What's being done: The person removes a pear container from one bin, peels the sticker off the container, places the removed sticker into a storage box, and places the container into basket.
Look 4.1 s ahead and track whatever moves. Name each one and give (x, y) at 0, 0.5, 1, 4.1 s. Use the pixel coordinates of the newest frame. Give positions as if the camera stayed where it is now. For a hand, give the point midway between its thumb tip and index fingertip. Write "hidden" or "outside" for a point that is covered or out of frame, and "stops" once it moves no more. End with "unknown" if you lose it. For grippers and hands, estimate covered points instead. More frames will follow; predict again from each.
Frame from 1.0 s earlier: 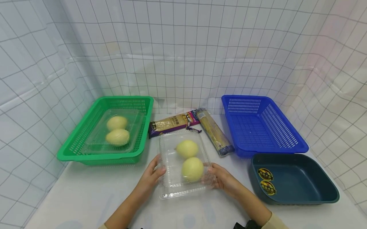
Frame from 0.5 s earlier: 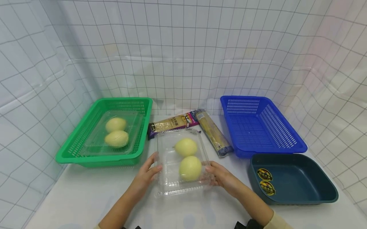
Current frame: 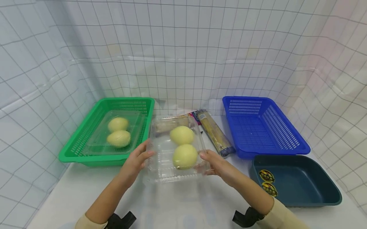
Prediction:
clear plastic container with two pears: (176, 148) (163, 141) (146, 132) (109, 121)
left hand: (145, 146) (132, 137) (117, 126) unknown
right hand: (194, 152) (181, 146) (165, 136) (128, 124)

